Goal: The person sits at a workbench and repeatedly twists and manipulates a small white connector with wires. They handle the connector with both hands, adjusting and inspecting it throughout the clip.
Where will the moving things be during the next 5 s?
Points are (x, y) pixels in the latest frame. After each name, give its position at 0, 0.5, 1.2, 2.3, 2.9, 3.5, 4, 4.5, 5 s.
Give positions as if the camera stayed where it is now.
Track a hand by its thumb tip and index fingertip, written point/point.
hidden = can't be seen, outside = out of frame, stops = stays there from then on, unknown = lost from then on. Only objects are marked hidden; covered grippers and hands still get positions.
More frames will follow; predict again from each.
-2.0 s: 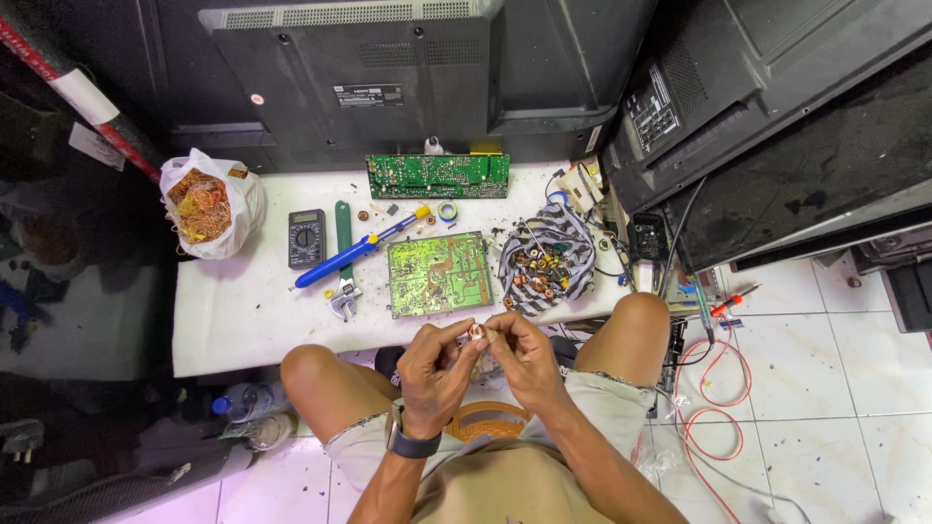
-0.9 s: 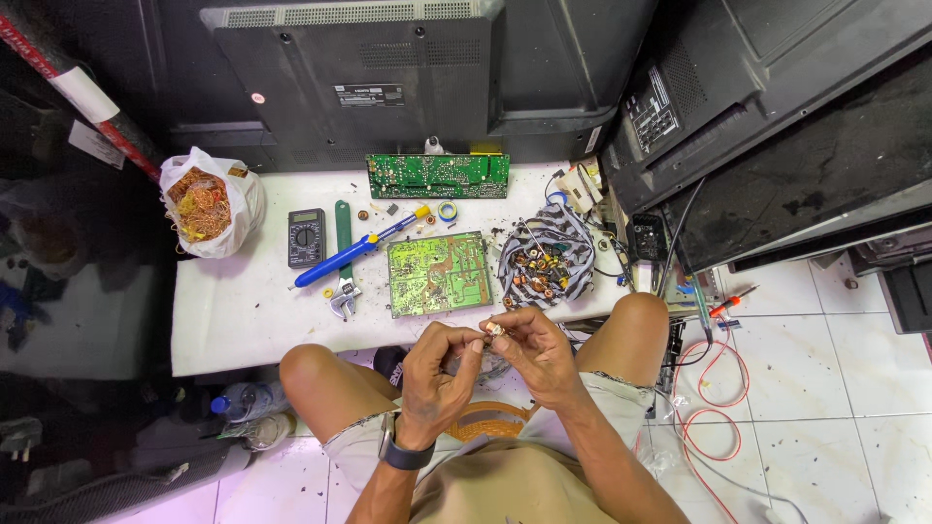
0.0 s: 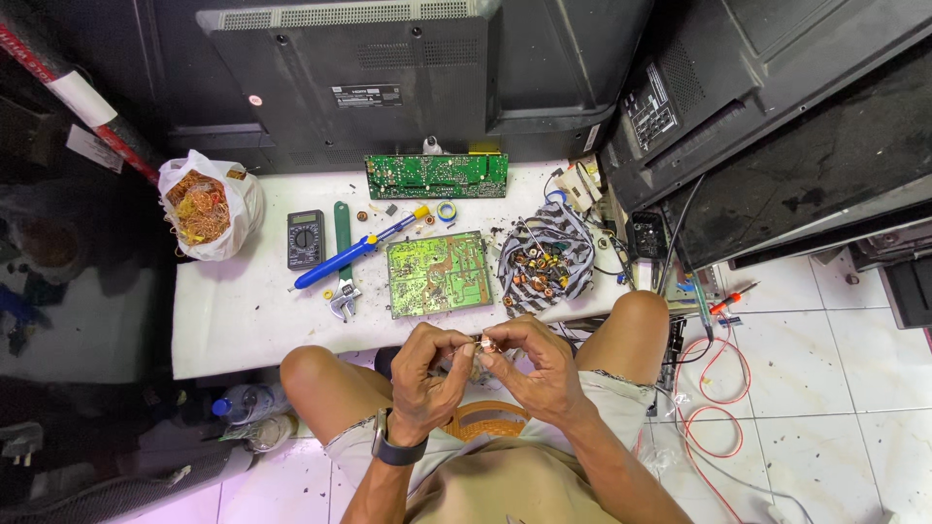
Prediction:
small white connector with copper wire: (486, 344) (488, 345) (466, 355) (470, 337) (474, 334) (443, 315) (462, 325) (466, 326) (457, 313)
left hand: (470, 345)/(467, 346) (476, 349)/(477, 340) (464, 367)/(465, 327) (464, 341)/(466, 315) (466, 339)/(472, 331) (432, 318)/(440, 313) (450, 321)/(460, 318) (455, 323)/(466, 321) (449, 316)/(457, 312)
right hand: (485, 357)/(489, 335) (484, 362)/(494, 333) (501, 358)/(477, 348) (482, 346)/(486, 349) (481, 348)/(485, 346) (466, 381)/(457, 382) (469, 336)/(470, 329) (475, 355)/(480, 348) (541, 419)/(550, 405)

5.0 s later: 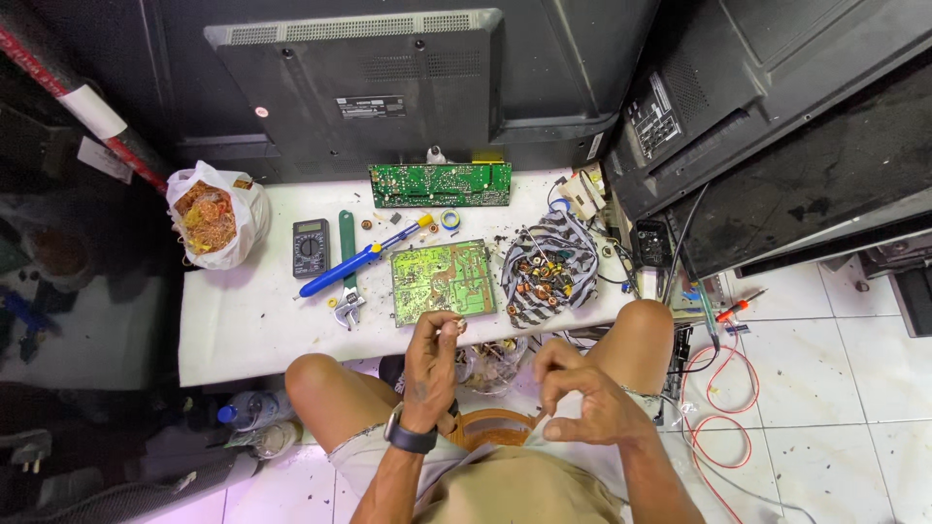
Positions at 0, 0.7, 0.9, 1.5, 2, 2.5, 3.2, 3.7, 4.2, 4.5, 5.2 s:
small white connector with copper wire: (459, 325) (403, 308) (435, 316) (463, 336) (474, 338) (479, 332) (463, 320) (402, 300) (480, 343) (474, 346) (478, 351)
left hand: (451, 327)/(459, 323) (394, 311)/(402, 308) (422, 319)/(436, 316) (452, 331)/(462, 334) (466, 332)/(477, 337) (465, 331)/(474, 331) (451, 321)/(468, 312) (391, 303)/(399, 290) (478, 352)/(474, 336) (476, 357)/(457, 336) (476, 355)/(469, 353)
right hand: (543, 432)/(552, 418) (605, 389)/(588, 376) (621, 340)/(618, 340) (485, 344)/(485, 339) (485, 336)/(481, 337) (482, 346)/(480, 341) (479, 381)/(501, 382) (753, 359)/(703, 370) (517, 373)/(521, 347) (485, 355)/(477, 341) (485, 361)/(478, 341)

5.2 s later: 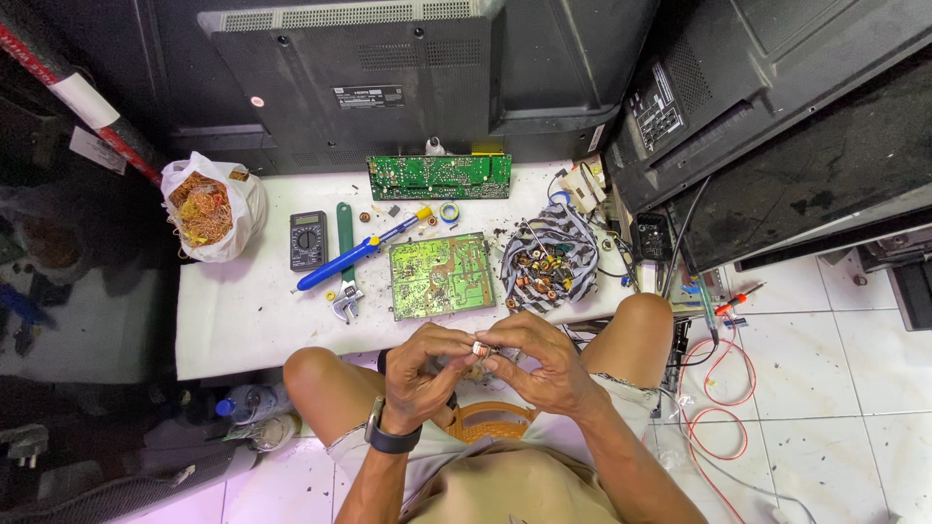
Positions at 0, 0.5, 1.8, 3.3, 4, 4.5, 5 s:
small white connector with copper wire: (479, 348) (488, 337) (483, 327) (501, 316) (487, 336) stops
left hand: (476, 352)/(469, 350) (480, 344)/(472, 340) (476, 331)/(474, 321) (493, 348)/(494, 315) (481, 334)/(486, 330) stops
right hand: (485, 358)/(479, 338) (489, 348)/(487, 333) (486, 334)/(490, 324) (511, 325)/(510, 310) (498, 332)/(497, 327) (503, 330)/(499, 336) (499, 338)/(488, 335)

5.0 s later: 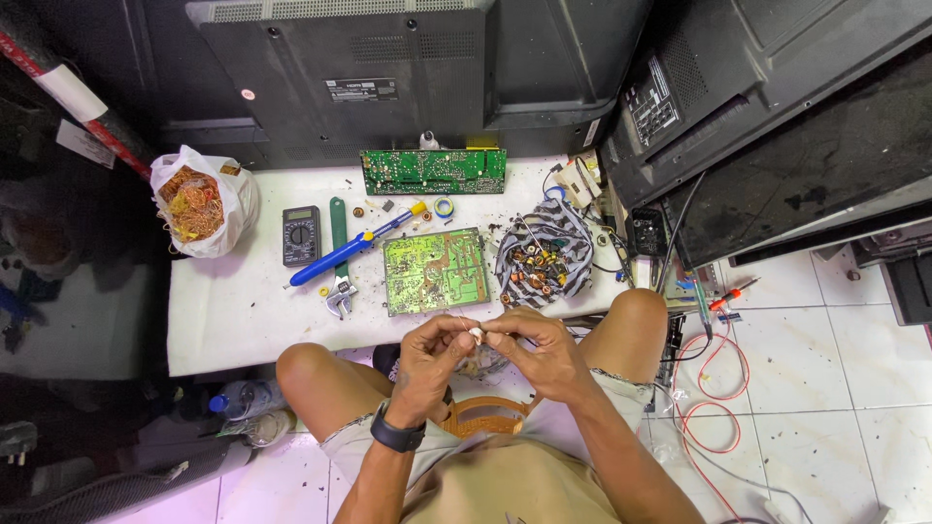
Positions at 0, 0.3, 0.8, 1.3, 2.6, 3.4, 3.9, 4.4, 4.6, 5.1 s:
small white connector with copper wire: (476, 333) (474, 330) (476, 334) (467, 331) (473, 328) (464, 337) (469, 341) (463, 328) (463, 328) (434, 317)
left hand: (474, 333)/(476, 323) (471, 331)/(472, 321) (474, 336)/(475, 326) (461, 332)/(466, 318) (465, 332)/(468, 321) (455, 339)/(462, 326) (460, 341)/(469, 330) (456, 332)/(457, 323) (455, 333)/(454, 322) (423, 321)/(429, 311)
right hand: (492, 332)/(481, 330) (491, 338)/(484, 334) (490, 338)/(488, 335) (501, 343)/(515, 337) (485, 334)/(490, 299) (495, 323)/(489, 302) (494, 318)/(499, 302) (474, 331)/(482, 298) (477, 331)/(485, 305) (525, 317)/(521, 296)

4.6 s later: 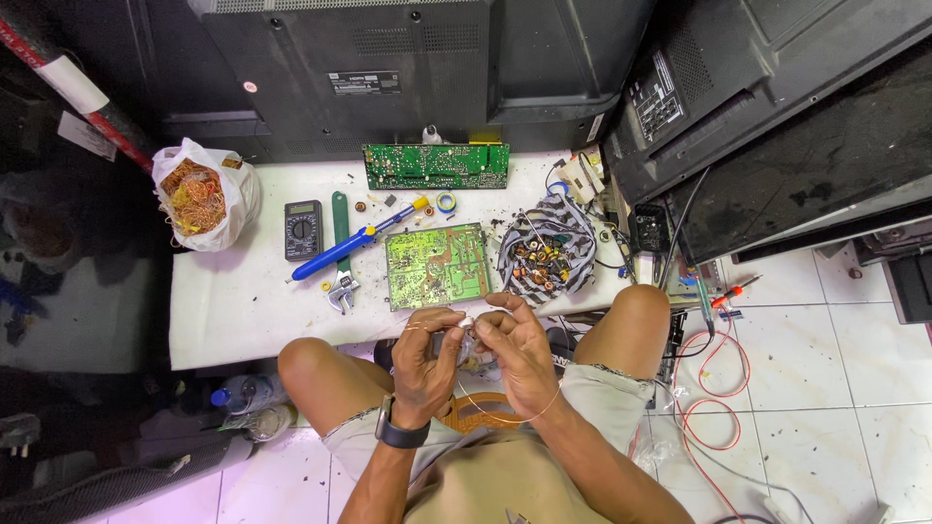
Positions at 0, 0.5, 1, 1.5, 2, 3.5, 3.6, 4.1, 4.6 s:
small white connector with copper wire: (466, 322) (437, 311) (465, 327) (470, 320) (440, 310) (475, 326) (470, 321) (465, 324) (434, 314)
left hand: (458, 327)/(457, 316) (427, 315)/(433, 305) (455, 329)/(462, 318) (460, 327)/(464, 317) (431, 316)/(435, 304) (465, 329)/(468, 319) (462, 327)/(462, 317) (457, 327)/(457, 319) (424, 321)/(430, 308)
right hand: (480, 325)/(488, 299) (528, 311)/(525, 290) (496, 307)/(494, 299) (490, 314)/(477, 307) (496, 334)/(484, 300) (485, 315)/(479, 314) (479, 329)/(472, 299) (486, 330)/(475, 297) (546, 303)/(543, 286)

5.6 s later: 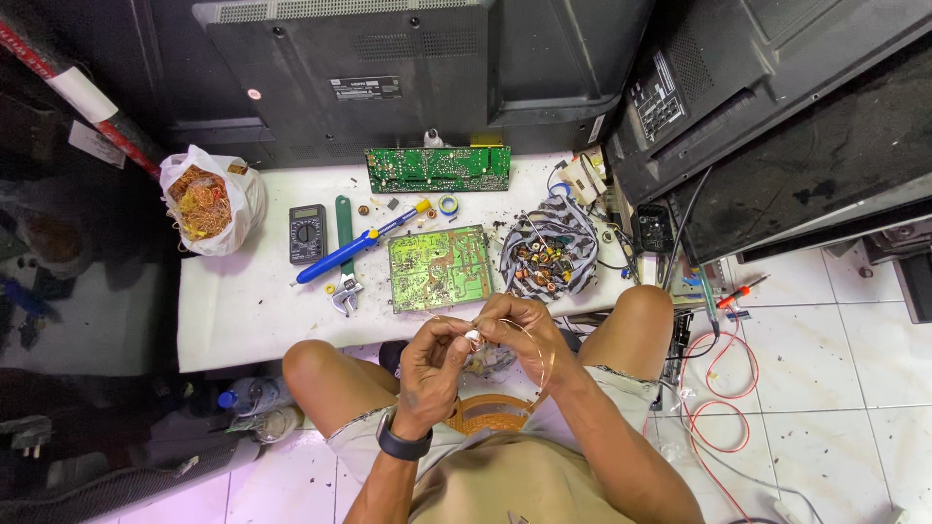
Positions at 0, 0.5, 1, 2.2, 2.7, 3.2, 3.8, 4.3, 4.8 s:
small white connector with copper wire: (472, 336) (464, 322) (447, 322) (467, 328) (475, 332) (451, 316) (432, 311) (454, 325) (469, 333)
left hand: (464, 337)/(468, 330) (458, 330)/(457, 321) (440, 330)/(442, 320) (457, 333)/(464, 322) (465, 333)/(470, 325) (442, 320)/(447, 309) (422, 319)/(427, 307) (442, 329)/(448, 319) (459, 333)/(459, 329)
right hand: (478, 322)/(484, 327) (468, 328)/(476, 297) (493, 356)/(479, 341) (498, 312)/(503, 304) (481, 317)/(487, 326) (478, 338)/(475, 306) (564, 310)/(563, 296) (476, 324)/(476, 315) (474, 316)/(475, 322)

